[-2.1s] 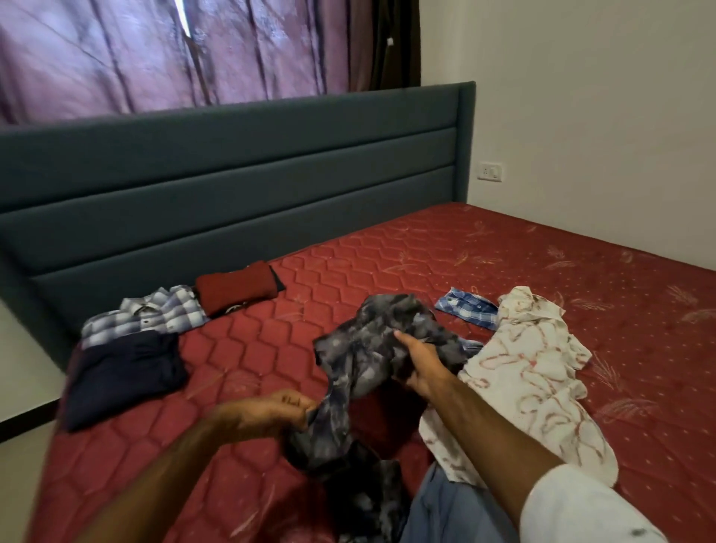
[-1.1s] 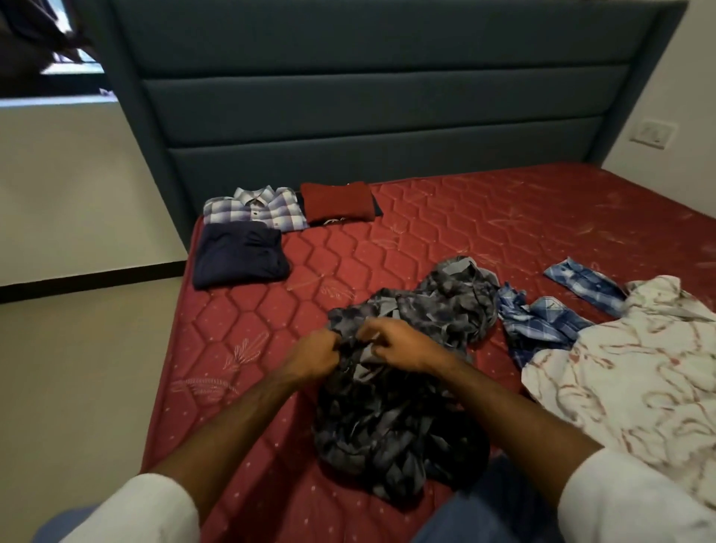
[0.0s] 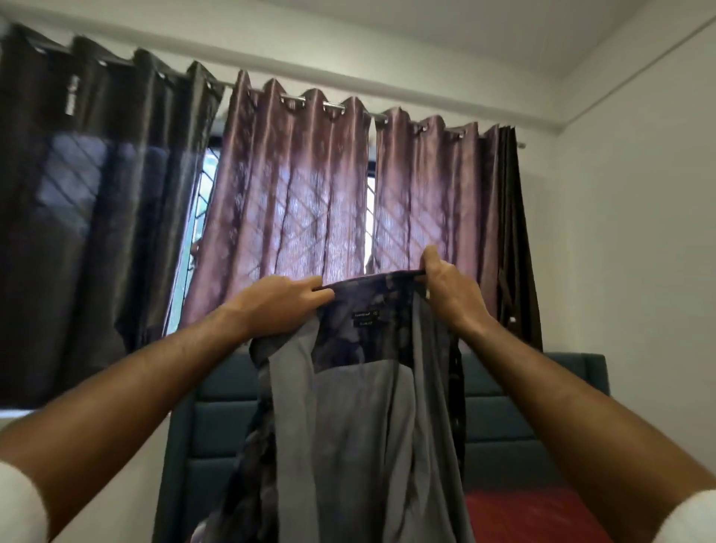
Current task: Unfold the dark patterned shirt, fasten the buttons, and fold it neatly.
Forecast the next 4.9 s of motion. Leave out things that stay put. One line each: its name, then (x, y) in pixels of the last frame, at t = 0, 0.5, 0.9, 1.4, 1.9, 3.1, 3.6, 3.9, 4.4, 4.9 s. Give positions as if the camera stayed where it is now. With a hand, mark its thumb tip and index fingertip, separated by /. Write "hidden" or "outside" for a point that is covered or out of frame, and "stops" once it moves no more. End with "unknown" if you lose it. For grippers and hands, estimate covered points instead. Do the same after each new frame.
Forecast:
dark patterned shirt: (360, 448) (333, 423) (325, 453) (347, 533) (368, 502) (354, 483) (390, 467) (397, 459) (366, 476) outside
left hand: (303, 303)/(314, 298) (277, 270)/(284, 284) (254, 327)/(258, 327) (289, 420)/(290, 425) (321, 345)/(311, 334) (340, 340)/(361, 308) (330, 357)/(326, 362) (332, 326)/(321, 330) (269, 377)/(296, 364) (247, 523)/(262, 505)
right hand: (426, 280)/(428, 267) (416, 261)/(409, 268) (421, 316)/(421, 322) (423, 406)/(424, 403) (425, 388)/(419, 386) (368, 334)/(367, 330) (451, 303)/(441, 294) (457, 295)/(454, 290) (457, 313)/(443, 313) (382, 482)/(383, 481)

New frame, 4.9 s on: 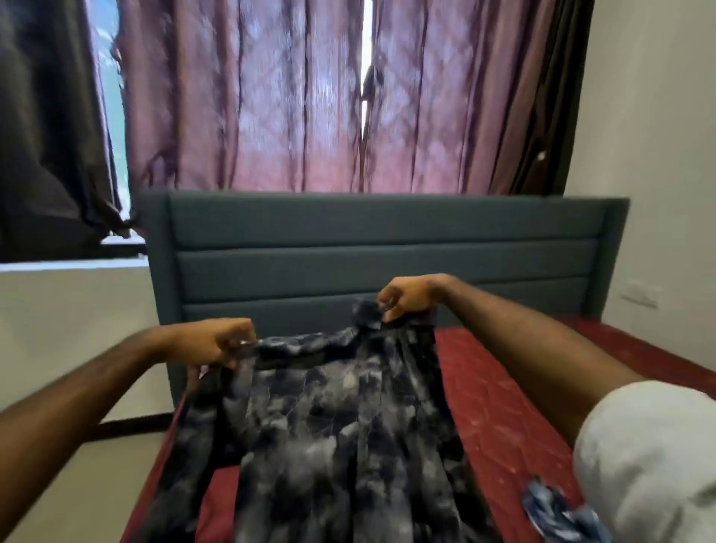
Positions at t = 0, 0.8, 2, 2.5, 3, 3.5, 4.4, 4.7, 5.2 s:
dark patterned shirt: (336, 459) (352, 532) outside outside outside outside outside outside outside
left hand: (234, 371)/(249, 354) (345, 440)/(341, 420) (386, 505)/(369, 475) (382, 506)/(371, 474) outside/(351, 511) outside outside outside outside
right hand: (387, 328)/(389, 327) (400, 430)/(407, 431) (494, 523)/(505, 525) (594, 426)/(596, 405) outside outside outside outside outside

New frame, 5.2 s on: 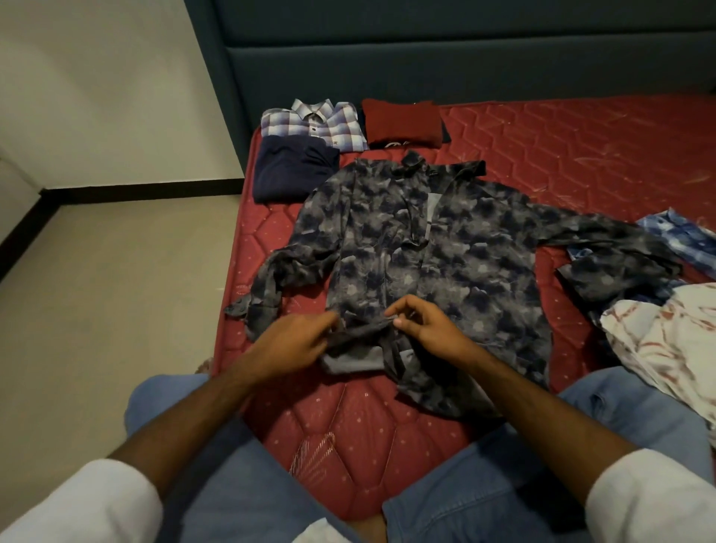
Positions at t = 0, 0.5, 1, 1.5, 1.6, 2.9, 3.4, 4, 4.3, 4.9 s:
dark patterned shirt: (431, 274) (431, 277) (426, 280) (425, 286) (425, 288) (420, 290) (422, 290) (423, 294) stops
left hand: (326, 334)/(331, 324) (286, 311)/(292, 295) (270, 361)/(286, 348) (271, 374)/(285, 357) (269, 373)/(277, 362) (388, 421)/(396, 416) (410, 375)/(405, 358) (420, 367)/(420, 358) (424, 368)/(425, 363) (426, 364)/(426, 362)
right hand: (392, 321)/(388, 317) (431, 379)/(407, 351) (440, 394)/(432, 373) (408, 412)/(387, 380) (411, 413)/(390, 386) (495, 429)/(482, 427) (431, 453)/(435, 431) (449, 373)/(454, 377) (427, 368)/(457, 362) (466, 379)/(473, 374)

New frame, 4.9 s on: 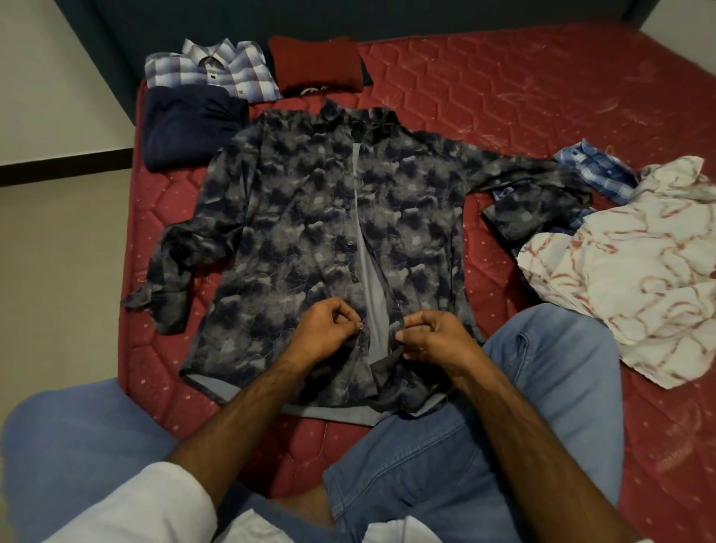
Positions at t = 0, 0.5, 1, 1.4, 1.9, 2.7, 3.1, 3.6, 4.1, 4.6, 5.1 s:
left hand: (357, 325)/(356, 324) (357, 325)/(358, 321) (358, 329)/(355, 323) (359, 329)/(355, 323) (360, 329)/(354, 325) (358, 320)/(355, 322) (356, 322)/(354, 322) (355, 323)/(351, 319) (352, 321)/(349, 313) (353, 316)/(351, 296) (358, 286)/(354, 281)
right hand: (395, 335)/(400, 329) (390, 335)/(406, 323) (363, 329)/(377, 328) (361, 329)/(369, 327) (363, 329)/(364, 329) (355, 327)/(363, 330) (355, 330)/(363, 331) (356, 330)/(363, 332) (359, 333)/(362, 335) (376, 281)/(387, 281) (374, 290)/(386, 284)

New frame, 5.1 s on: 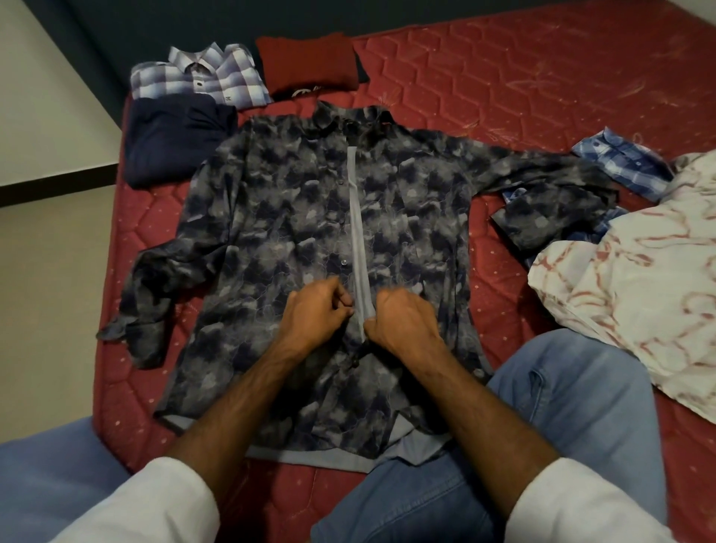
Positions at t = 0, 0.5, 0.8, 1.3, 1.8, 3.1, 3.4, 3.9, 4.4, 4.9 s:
dark patterned shirt: (345, 280) (346, 278) (344, 279) (345, 279) (345, 278) (342, 276) (342, 278) (340, 277) (340, 297) (342, 293)
left hand: (352, 307)/(347, 302) (351, 300)/(352, 299) (348, 303)/(351, 298) (353, 305)/(351, 300) (353, 304)/(351, 303) (343, 305)/(330, 297) (348, 302)/(338, 294) (265, 445)/(287, 388) (239, 439)/(239, 430) (313, 294)/(326, 283)
right hand: (368, 313)/(383, 305) (359, 306)/(365, 296) (358, 303)/(368, 300) (356, 306)/(364, 301) (361, 305)/(359, 303) (350, 311)/(360, 309) (348, 306)/(363, 312) (409, 432)/(376, 401) (404, 441)/(389, 446) (355, 290)/(351, 290)

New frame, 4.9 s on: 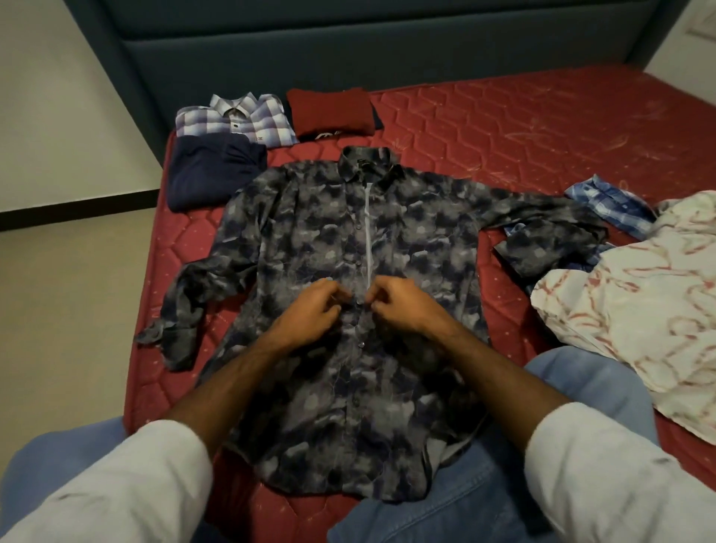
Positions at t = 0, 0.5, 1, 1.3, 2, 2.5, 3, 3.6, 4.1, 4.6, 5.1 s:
left hand: (334, 308)/(346, 299) (359, 301)/(355, 300) (355, 299)/(355, 298) (358, 299)/(357, 298) (361, 286)/(358, 300) (356, 298)/(349, 298) (362, 298)/(349, 292) (359, 299)/(352, 290) (352, 298)/(344, 290) (346, 260)/(348, 246) (359, 265)/(355, 262)
right hand: (373, 305)/(369, 305) (368, 300)/(384, 299) (362, 301)/(371, 299) (361, 302)/(365, 301) (367, 303)/(364, 300) (364, 304)/(365, 302) (359, 305)/(368, 304) (364, 304)/(368, 305) (356, 305)/(365, 303) (372, 253)/(378, 255) (375, 259)/(381, 264)

